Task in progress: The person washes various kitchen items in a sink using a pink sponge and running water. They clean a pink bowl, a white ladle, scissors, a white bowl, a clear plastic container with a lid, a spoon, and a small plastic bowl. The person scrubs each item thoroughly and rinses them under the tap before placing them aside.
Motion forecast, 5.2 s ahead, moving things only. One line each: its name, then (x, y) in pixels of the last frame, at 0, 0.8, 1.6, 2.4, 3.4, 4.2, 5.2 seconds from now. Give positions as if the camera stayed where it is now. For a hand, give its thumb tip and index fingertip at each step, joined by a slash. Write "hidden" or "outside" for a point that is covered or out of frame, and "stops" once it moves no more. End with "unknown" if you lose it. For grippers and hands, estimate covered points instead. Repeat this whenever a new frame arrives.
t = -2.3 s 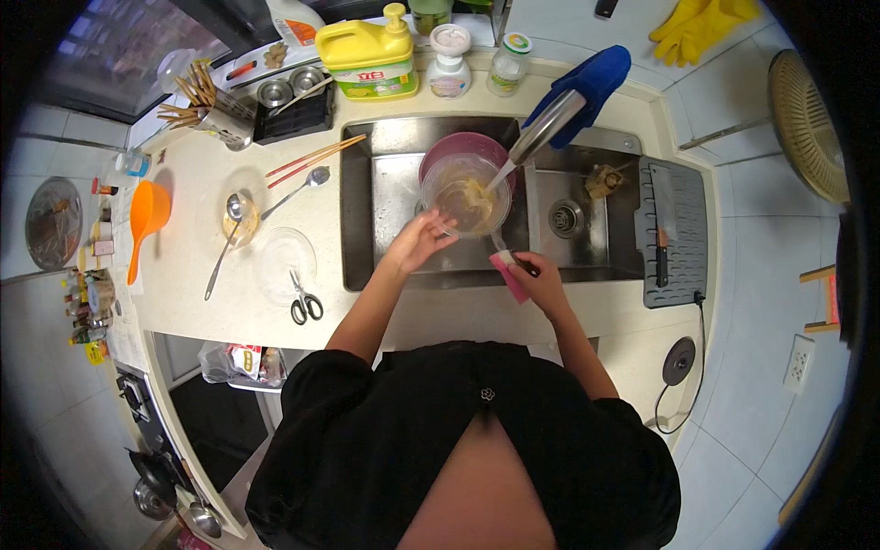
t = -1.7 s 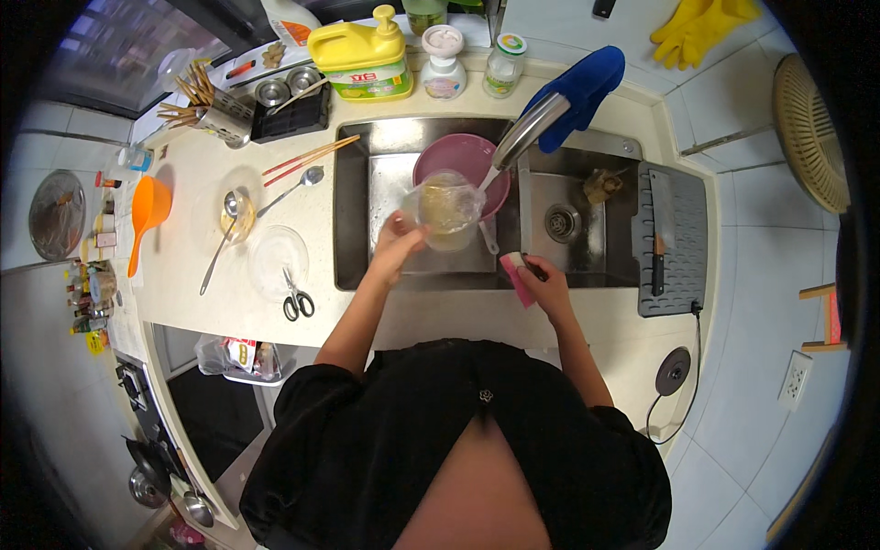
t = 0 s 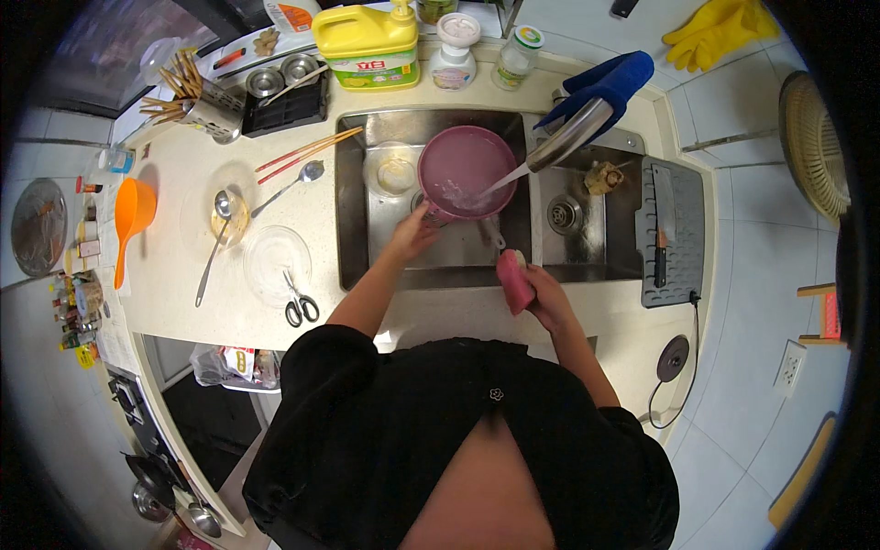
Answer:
pink sponge: (514, 280) (543, 252) (539, 254) (608, 87) (446, 196) (415, 235) (458, 237)
pink bowl: (467, 172) (454, 183) (412, 237) (424, 233) stops
white ladle: (494, 235) (494, 235) (494, 235) (487, 219) (453, 248) (415, 234) (413, 200)
left hand: (423, 205)/(425, 211) (425, 218)/(427, 203) (368, 249)/(375, 229) (484, 217)/(486, 224) (443, 253)/(445, 264) (406, 237)/(424, 222) (418, 215)/(411, 200)
right hand: (524, 267)/(517, 263) (560, 240)/(547, 232) (553, 242)/(542, 235) (613, 89)/(601, 76) (456, 197)/(448, 184) (438, 257)/(428, 247) (464, 206)/(452, 206)

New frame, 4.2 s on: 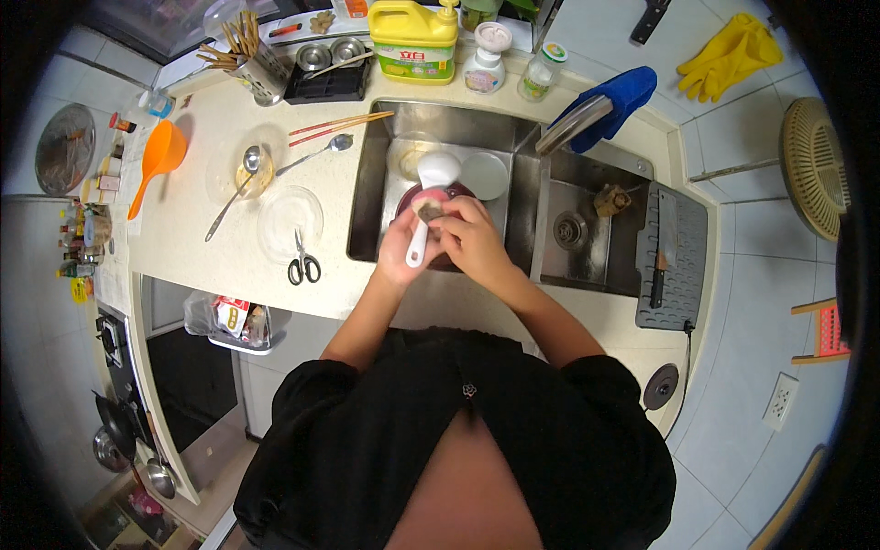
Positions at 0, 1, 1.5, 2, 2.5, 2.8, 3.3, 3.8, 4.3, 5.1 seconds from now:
pink sponge: (429, 206) (467, 223) (463, 180) (476, 205) (481, 250) (488, 248) (478, 246) (490, 256) (451, 234) (453, 187)
white ladle: (430, 197) (433, 178) (448, 228) (388, 195) (316, 171) (316, 168) (322, 172) stops
black-handled scissors: (303, 260) (303, 260) (303, 260) (303, 260) (303, 260) (303, 260) (303, 260) (304, 265) (363, 230) (442, 208)
left hand: (420, 208)/(439, 197) (435, 196)/(430, 185) (450, 237)/(457, 225) (394, 231)/(387, 206) (327, 207)/(319, 182) (317, 211)/(313, 186) (330, 212)/(320, 196) (309, 268)/(290, 275) (364, 229)/(362, 228) (442, 216)/(449, 219)
right hand: (446, 231)/(439, 219) (478, 194)/(467, 193) (462, 189)/(464, 185) (479, 204)/(482, 197) (480, 243)/(485, 232) (486, 241)/(493, 231) (476, 238)/(483, 227) (484, 247)/(490, 238) (465, 211)/(442, 207) (465, 199)/(465, 186)

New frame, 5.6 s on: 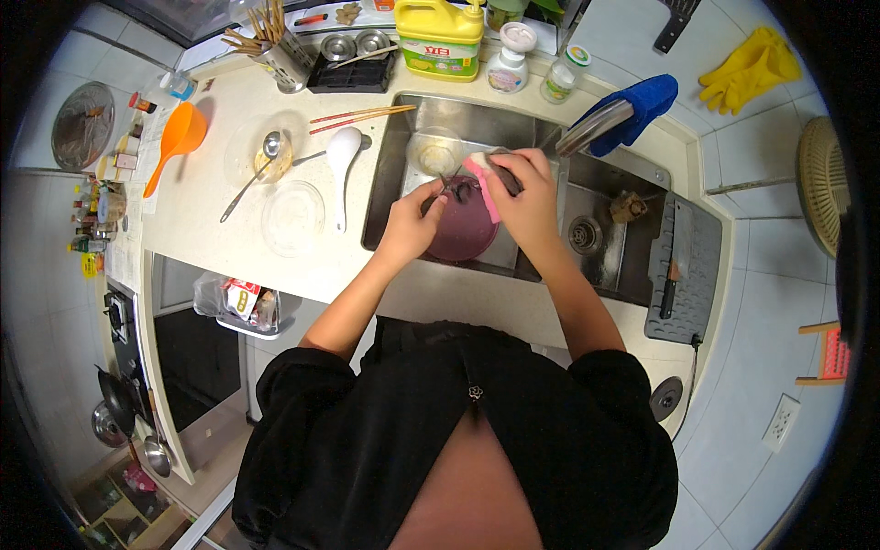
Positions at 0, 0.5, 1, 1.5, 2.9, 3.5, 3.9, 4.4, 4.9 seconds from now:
pink sponge: (485, 183) (466, 188) (479, 211) (504, 216) (516, 264) (518, 259) (490, 239) (440, 182) (465, 193)
black-handled scissors: (455, 190) (443, 159) (431, 166) (384, 196) (345, 191) stops
white bowl with blue pattern: (496, 173) (496, 173) (496, 173) (496, 173) (504, 177) (514, 175) (455, 203) (448, 201) (459, 194)
left hand: (445, 201)/(448, 193) (437, 206)/(455, 178) (415, 199)/(433, 170) (386, 206)/(391, 187) (488, 164)/(490, 156) (490, 181)/(495, 163) (448, 195)/(433, 183) (431, 183)/(432, 180) (449, 169)/(448, 168)
right hand: (491, 175)/(497, 161) (477, 199)/(475, 182) (489, 214)/(481, 199) (502, 208)/(502, 198) (517, 250)/(521, 244) (520, 250)/(523, 241) (496, 223)/(485, 225) (441, 184)/(435, 179) (462, 206)/(463, 197)

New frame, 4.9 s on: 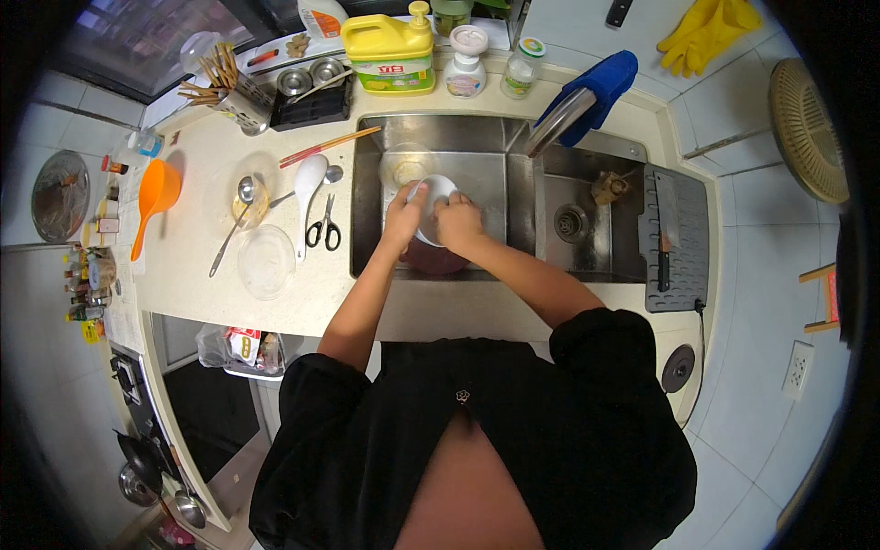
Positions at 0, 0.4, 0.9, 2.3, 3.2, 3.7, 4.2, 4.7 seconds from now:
pink sponge: (441, 206) (451, 219) (415, 207) (469, 229) (477, 244) (477, 247) (461, 247) (385, 252)
white bowl with blue pattern: (436, 209) (426, 202) (446, 221) (427, 220) (315, 272) stops
clear round plastic lid: (267, 261) (267, 261) (267, 261) (267, 261) (267, 261) (269, 268) (233, 349) (423, 246)
left hand: (422, 186)/(420, 184) (421, 223)/(429, 221) (437, 216)/(419, 217) (433, 231)/(443, 231) (311, 294)/(316, 296) (263, 300)/(260, 307) (250, 380)/(241, 353) (407, 294)/(393, 217)
right hand: (441, 220)/(441, 211) (459, 219)/(461, 205) (447, 197)/(430, 194) (461, 217)/(459, 206) (473, 235)/(472, 226) (474, 236)/(470, 228) (460, 239)/(456, 226) (402, 270)/(388, 256)

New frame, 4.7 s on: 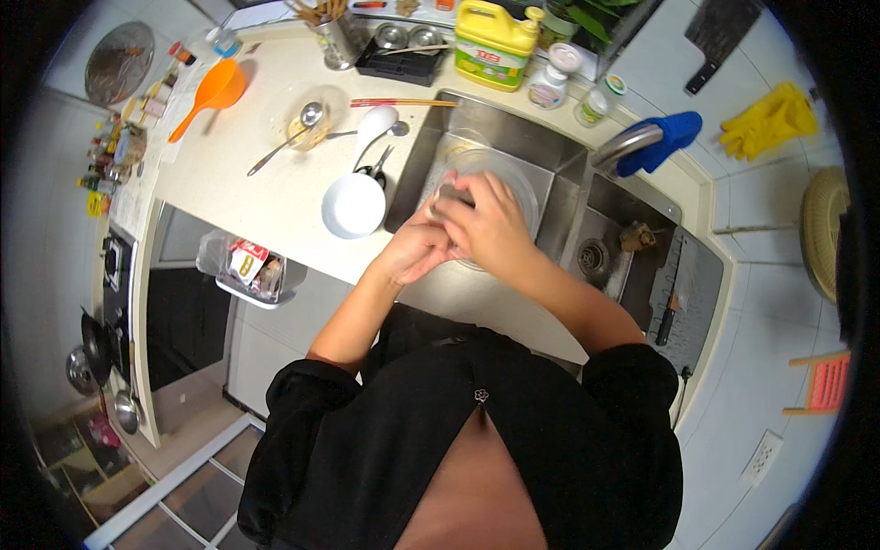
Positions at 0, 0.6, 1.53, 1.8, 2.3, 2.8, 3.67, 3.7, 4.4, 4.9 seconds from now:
pink sponge: (443, 199) (508, 167) (500, 190) (522, 229) (573, 284) (578, 285) (493, 168) (500, 155) (465, 157) (462, 184)
clear round plastic lid: (481, 206) (476, 179) (461, 167) (454, 169) (451, 197) (463, 203) (487, 183) (486, 181) (506, 177) (485, 156)
clear round plastic lid: hidden (487, 194) (491, 207) (488, 208) (565, 263) stops
left hand: (446, 248)/(455, 176) (463, 236)/(448, 148) (456, 207)/(433, 152) (450, 202)/(430, 163) (429, 205)/(427, 185) (434, 200)/(445, 188) (446, 178)/(464, 157) (446, 176)/(464, 154) (449, 166)/(492, 162) (444, 157)/(454, 139)
right hand: (451, 222)/(445, 203) (510, 173)/(511, 161) (502, 182)/(502, 169) (526, 217)/(522, 208) (577, 277)/(581, 271) (585, 277)/(590, 272) (492, 169)/(496, 159) (500, 163)/(504, 153) (471, 167)/(471, 151) (472, 184)/(470, 171)

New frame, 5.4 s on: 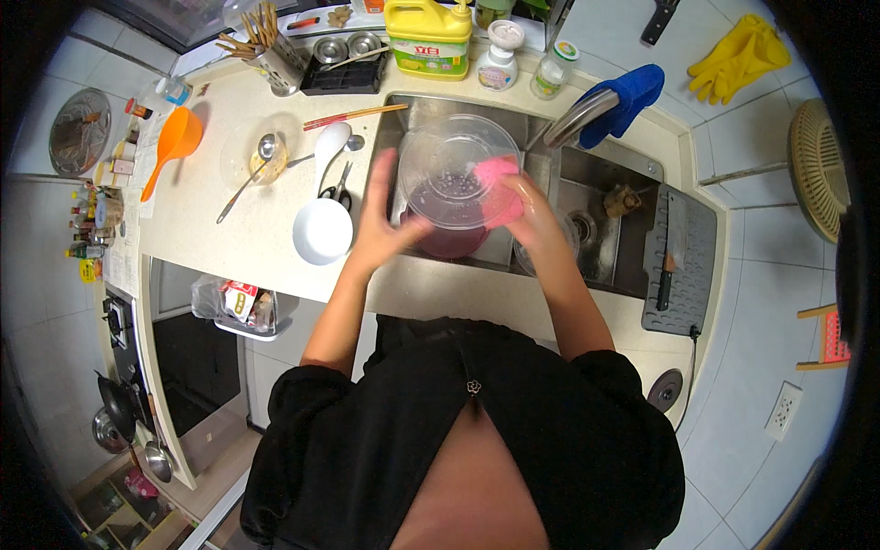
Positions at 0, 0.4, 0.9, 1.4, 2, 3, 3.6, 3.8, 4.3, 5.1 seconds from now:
pink sponge: (498, 190) (484, 207) (422, 232) (515, 223) (496, 241) (588, 289) (465, 188) (444, 165) (429, 196) (436, 198)
clear round plastic lid: (461, 170) (417, 189) (435, 204) (440, 225) (254, 268) (278, 241) stops
clear round plastic lid: (549, 239) (549, 239) (549, 239) (549, 239) (549, 239) (540, 240) (481, 206) (459, 188) (440, 161) (439, 163)
left hand: (427, 214)/(396, 153) (395, 230)/(384, 166) (416, 244)/(404, 185) (418, 244)/(416, 227) (253, 313)/(243, 293) (520, 236)/(519, 226) (454, 237)/(458, 172) (441, 229)/(429, 155) (388, 167)/(405, 142) (377, 163)/(406, 140)
right hand: (505, 171)/(493, 165) (479, 194)/(479, 187) (431, 235)/(426, 222) (523, 212)/(515, 208) (502, 226)/(494, 223) (605, 284)/(594, 275) (462, 189)/(459, 174) (449, 166)/(446, 149) (446, 206)/(441, 192) (456, 212)/(442, 207)

